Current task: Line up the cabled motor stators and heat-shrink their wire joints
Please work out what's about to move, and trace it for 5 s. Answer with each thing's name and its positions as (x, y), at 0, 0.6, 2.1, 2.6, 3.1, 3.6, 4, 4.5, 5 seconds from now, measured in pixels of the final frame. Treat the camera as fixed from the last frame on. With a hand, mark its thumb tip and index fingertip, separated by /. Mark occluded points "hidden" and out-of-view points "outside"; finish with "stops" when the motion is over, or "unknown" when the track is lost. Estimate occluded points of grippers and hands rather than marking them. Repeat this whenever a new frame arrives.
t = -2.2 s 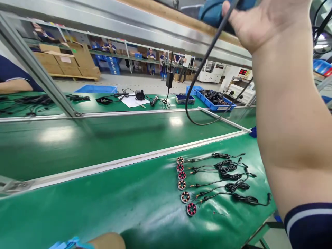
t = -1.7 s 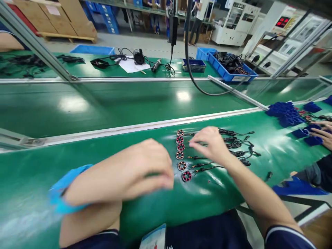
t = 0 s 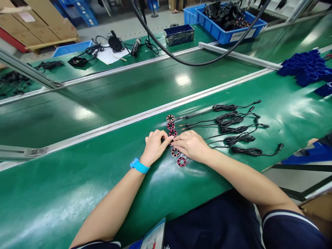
bunch of motor stators with black cables: (218, 133) (218, 133) (213, 136) (214, 134) (213, 137) (206, 131) (226, 121) (306, 99) (306, 99)
left hand: (172, 135)/(167, 142) (179, 153)/(173, 155) (175, 127)/(174, 119) (176, 131)/(174, 120) (176, 146)/(170, 122) (181, 156)/(171, 134) (198, 131)/(194, 110) (262, 150)/(265, 134) (256, 181)/(266, 169)
right hand: (174, 147)/(171, 145) (222, 104)/(219, 103) (218, 106)/(214, 106) (222, 107)/(224, 100) (230, 147)/(227, 116) (226, 138)/(223, 113) (247, 132)/(248, 116) (273, 124)/(274, 116) (265, 126)/(268, 119)

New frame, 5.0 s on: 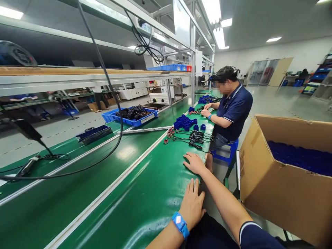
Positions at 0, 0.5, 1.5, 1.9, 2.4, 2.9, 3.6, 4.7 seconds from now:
left hand: (206, 211)/(204, 193) (215, 235)/(212, 225) (219, 247)/(213, 226) stops

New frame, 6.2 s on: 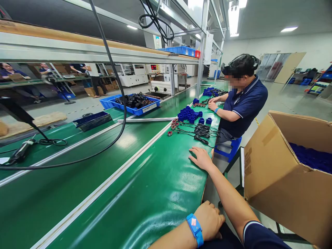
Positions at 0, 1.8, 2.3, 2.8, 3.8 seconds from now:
left hand: (224, 241)/(218, 221) (179, 231)/(179, 237) unknown

